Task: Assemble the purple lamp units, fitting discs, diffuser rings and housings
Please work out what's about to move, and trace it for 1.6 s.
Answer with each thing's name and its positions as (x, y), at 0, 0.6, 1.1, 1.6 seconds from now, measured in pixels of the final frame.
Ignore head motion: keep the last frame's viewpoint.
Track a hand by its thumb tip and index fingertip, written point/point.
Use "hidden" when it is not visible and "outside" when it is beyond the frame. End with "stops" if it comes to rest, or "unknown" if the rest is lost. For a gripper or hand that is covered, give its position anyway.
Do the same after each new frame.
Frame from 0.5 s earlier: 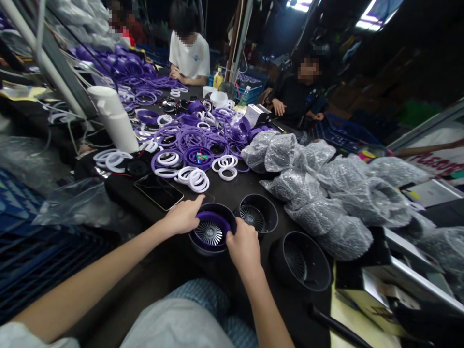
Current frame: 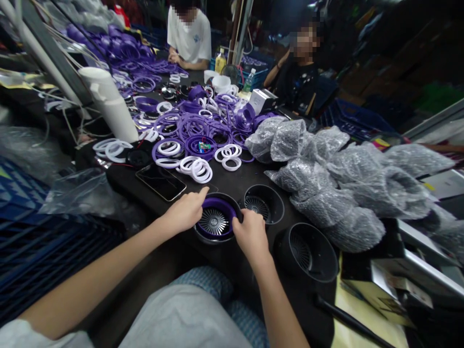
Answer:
left hand: (199, 205)/(209, 189) (200, 204)/(205, 193) (201, 210)/(202, 197) (202, 205)/(199, 199)

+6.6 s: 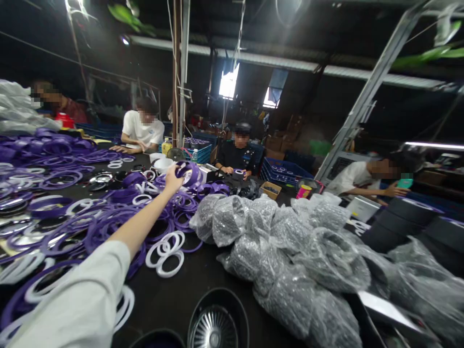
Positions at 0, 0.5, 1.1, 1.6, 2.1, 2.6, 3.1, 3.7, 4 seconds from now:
black lamp housing with grille: (156, 340) (156, 340) (156, 340) outside outside stops
black lamp housing with grille: (218, 324) (218, 324) (218, 324) (217, 338) outside outside outside outside outside
purple diffuser ring: (188, 175) outside outside (226, 311) outside outside outside outside outside
purple diffuser ring: (187, 173) outside (193, 318) (166, 305) stops
left hand: (187, 171)/(184, 166) outside (184, 298)/(195, 273) outside outside outside outside outside outside

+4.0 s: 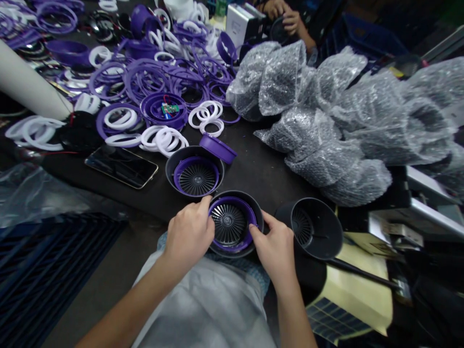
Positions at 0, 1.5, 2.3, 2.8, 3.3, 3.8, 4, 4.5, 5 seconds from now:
black lamp housing with grille: (234, 223) (233, 227) (238, 203) (241, 191) stops
black lamp housing with grille: (312, 228) (312, 228) (312, 228) (312, 228) (312, 228) (314, 235) (308, 242) (301, 238) (300, 238)
purple diffuser ring: (232, 225) (231, 226) (238, 204) (238, 192) stops
purple diffuser ring: (218, 149) (218, 149) (227, 137) (317, 246) (337, 241) (310, 230) (304, 239) (294, 237) (294, 235)
left hand: (208, 214)/(211, 201) (209, 208)/(205, 213) (248, 230)/(258, 225) (298, 254)/(285, 207) (320, 234)/(317, 215) (295, 221)/(297, 210) (290, 220)/(300, 201) (279, 220)/(282, 203) (280, 218)/(281, 202)
right hand: (256, 224)/(250, 208) (251, 225)/(251, 220) (238, 136)/(234, 150) (335, 273)/(353, 251) (368, 259)/(365, 241) (337, 232)/(327, 216) (333, 249)/(325, 231) (319, 241)/(311, 244) (317, 239)/(311, 246)

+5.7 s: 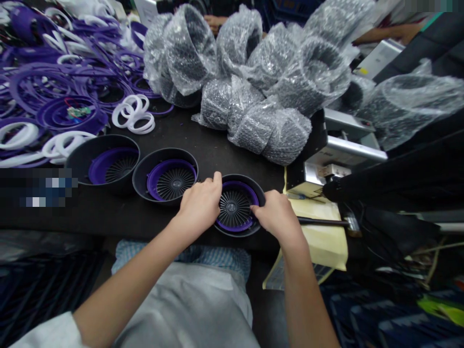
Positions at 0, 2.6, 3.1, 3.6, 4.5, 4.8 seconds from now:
black lamp housing with grille: (238, 206) hidden hidden (225, 246) stops
purple diffuser ring: (236, 206) hidden hidden (228, 271) hidden hidden

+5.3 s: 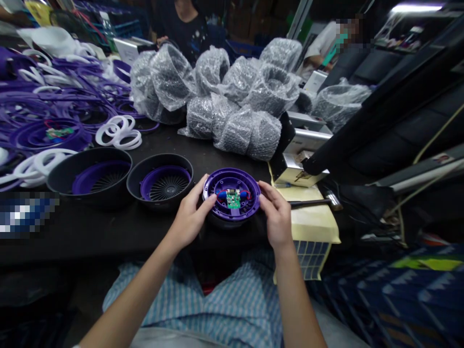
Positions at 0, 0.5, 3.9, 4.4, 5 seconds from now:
black lamp housing with grille: (231, 219) (232, 219) (245, 176) stops
purple disc with circuit board: (232, 194) (232, 196) (253, 166) stops
left hand: (215, 194)/(208, 174) (211, 192)/(217, 179) unknown
right hand: (257, 195)/(256, 181) (254, 191)/(246, 186) unknown

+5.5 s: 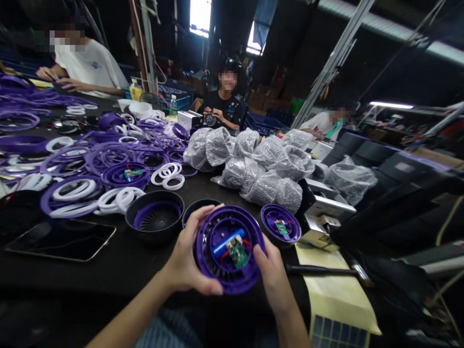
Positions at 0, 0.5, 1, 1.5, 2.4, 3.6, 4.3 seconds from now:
black lamp housing with grille: (197, 213) (197, 213) (197, 213) (197, 213) (219, 277) (222, 276) (219, 273)
purple disc with circuit board: (229, 249) (218, 222) (221, 231) (224, 237) (222, 242) stops
left hand: (221, 288)/(211, 206) (212, 231)/(199, 203) (190, 224)/(203, 208) (194, 247)/(206, 215) (210, 239)/(209, 217) (202, 236)/(214, 231) (208, 236)/(209, 227)
right hand: (252, 237)/(243, 220) (250, 217)/(230, 208) (246, 240)/(242, 218) (240, 263)/(248, 228) (236, 258)/(246, 229) (243, 245)/(236, 239) (238, 243)/(236, 237)

